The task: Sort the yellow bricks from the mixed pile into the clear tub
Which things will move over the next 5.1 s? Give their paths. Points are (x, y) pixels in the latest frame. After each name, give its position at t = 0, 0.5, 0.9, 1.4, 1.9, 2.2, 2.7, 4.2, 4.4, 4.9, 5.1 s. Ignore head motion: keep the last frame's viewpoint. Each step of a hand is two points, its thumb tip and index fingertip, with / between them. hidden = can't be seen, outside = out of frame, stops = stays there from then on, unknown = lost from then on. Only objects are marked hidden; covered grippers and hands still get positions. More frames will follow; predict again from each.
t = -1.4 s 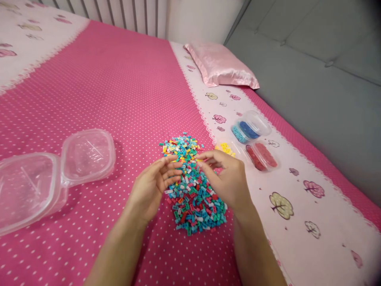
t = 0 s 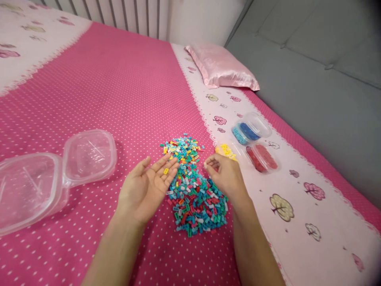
handful of yellow bricks: (166, 171) (182, 178) (159, 168) (158, 167) (158, 168) (160, 169) (176, 175) (146, 171) stops
small pale yellow brick: (205, 164) (183, 174) (157, 164) (155, 163) (155, 164) (157, 165) (173, 171) hidden hidden hidden hidden
small yellow brick: hidden hidden hidden hidden hidden (186, 169) (192, 164) hidden hidden hidden hidden
left hand: (154, 160)/(169, 155) (170, 161)/(189, 161) (146, 157)/(164, 153) (143, 156)/(161, 152) (144, 157)/(162, 152) (147, 158)/(164, 153) (165, 163)/(181, 159) (138, 161)/(143, 159) stops
right hand: (207, 166)/(204, 166) (200, 168)/(192, 162) (193, 172)/(185, 165) (187, 170)/(182, 164) (186, 172)/(184, 161) (186, 172)/(180, 166) (195, 167)/(187, 160) (183, 180)/(175, 177) (182, 181)/(177, 179) (189, 175)/(183, 173) (184, 176)/(178, 173)

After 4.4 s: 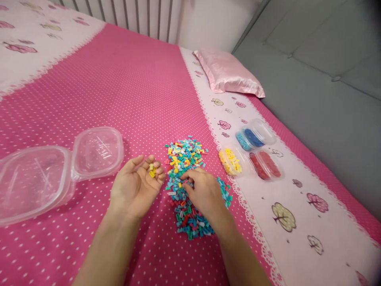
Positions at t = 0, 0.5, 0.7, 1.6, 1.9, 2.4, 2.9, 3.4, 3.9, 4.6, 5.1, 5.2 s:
handful of yellow bricks: (152, 172) (152, 170) (153, 170) (161, 172) (178, 179) (161, 174) (150, 173) (157, 172) (174, 179) (152, 172) (157, 172) (161, 173)
small pale yellow brick: hidden hidden hidden hidden hidden hidden (178, 186) (189, 175) (189, 170) hidden hidden hidden
small pale yellow brick: hidden hidden hidden hidden hidden hidden hidden hidden hidden hidden (192, 167) (203, 162)
left hand: (146, 160)/(150, 160) (145, 161)/(149, 161) (147, 161)/(151, 161) (155, 161)/(167, 155) (170, 162)/(186, 160) (154, 162)/(163, 159) (145, 162)/(147, 162) (149, 163)/(156, 157) (167, 166)/(177, 159) (147, 162)/(151, 160) (150, 163)/(156, 159) (154, 163)/(163, 157)
right hand: (186, 182)/(181, 180) (193, 177)/(187, 174) (188, 177)/(182, 174) (202, 170)/(200, 167) (203, 169)/(202, 161) (199, 171)/(193, 167) (180, 187)/(179, 186) (192, 177)/(189, 175) (198, 173)/(195, 165) (185, 171)/(181, 168) (195, 169)/(190, 166) (206, 166)/(202, 159)

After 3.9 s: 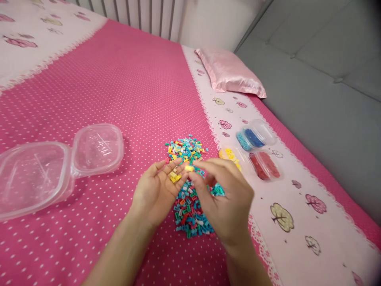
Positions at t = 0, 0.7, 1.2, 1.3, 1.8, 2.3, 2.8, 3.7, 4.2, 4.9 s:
handful of yellow bricks: (174, 177) (152, 170) (157, 170) (161, 171) (175, 176) (148, 169) (147, 169) (148, 170) (150, 169) (172, 175)
small pale yellow brick: hidden hidden (192, 166) (203, 161) (200, 169) hidden hidden hidden hidden hidden
small pale yellow brick: hidden hidden hidden hidden hidden hidden hidden hidden (175, 170) (193, 166)
left hand: (167, 164)/(177, 157) (147, 160)/(151, 158) (150, 161)/(156, 158) (154, 161)/(163, 155) (170, 163)/(182, 158) (142, 160)/(144, 156) (140, 159)/(142, 158) (142, 159)/(143, 158) (143, 160)/(145, 157) (168, 166)/(178, 160)
right hand: (198, 172)/(195, 163) (185, 170)/(181, 167) (195, 168)/(190, 165) (206, 164)/(202, 157) (207, 174)/(204, 166) (180, 177)/(170, 169) (176, 174)/(169, 166) (174, 175)/(167, 170) (178, 169)/(175, 167) (195, 169)/(193, 162)

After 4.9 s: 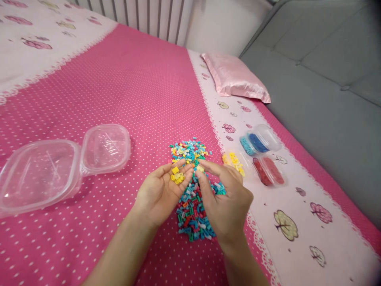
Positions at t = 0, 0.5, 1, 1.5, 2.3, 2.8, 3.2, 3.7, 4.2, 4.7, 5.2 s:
handful of yellow bricks: (177, 176) (177, 175) (146, 168) (147, 168) (154, 168) (166, 171) (176, 174) (181, 188) (268, 169) hidden hidden
left hand: (173, 168)/(183, 161) (174, 167)/(182, 161) (143, 160)/(143, 160) (144, 160)/(144, 160) (150, 163)/(153, 156) (163, 165)/(171, 154) (172, 169)/(184, 160) (174, 168)/(189, 153) (165, 158)/(177, 148) (161, 156)/(173, 146) unknown
right hand: (201, 171)/(200, 164) (192, 172)/(191, 163) (170, 185)/(162, 171) (169, 186)/(162, 178) (201, 183)/(197, 161) (188, 186)/(185, 164) (201, 170)/(178, 158) (190, 172)/(179, 169) (291, 164)/(278, 156) (284, 158)/(258, 153) (258, 158)/(242, 168)

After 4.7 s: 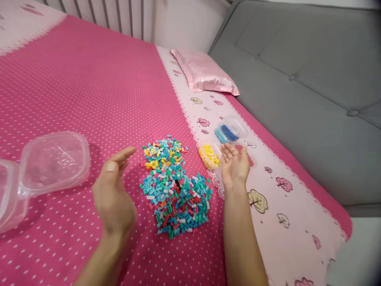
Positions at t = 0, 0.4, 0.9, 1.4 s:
right hand: (245, 146)/(226, 145) (224, 150)/(214, 161) (213, 188)/(208, 179) (199, 239)/(209, 203)

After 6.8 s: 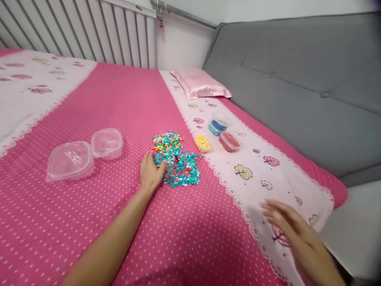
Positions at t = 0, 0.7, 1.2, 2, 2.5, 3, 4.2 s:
pile of mixed bricks: (180, 168) (177, 173) (188, 178) (183, 181) (187, 176) (182, 175) (189, 176)
left hand: (164, 160)/(154, 152) (176, 167)/(169, 152) (189, 176)/(188, 160) (169, 201)/(177, 167) (181, 182)/(185, 164) (181, 173)/(182, 157) (190, 177)/(186, 162)
right hand: (273, 212)/(267, 203) (174, 155)/(171, 150) (200, 165)/(191, 163) (182, 203)/(193, 165) (192, 183)/(190, 165) (187, 177)/(189, 158) (197, 175)/(196, 166)

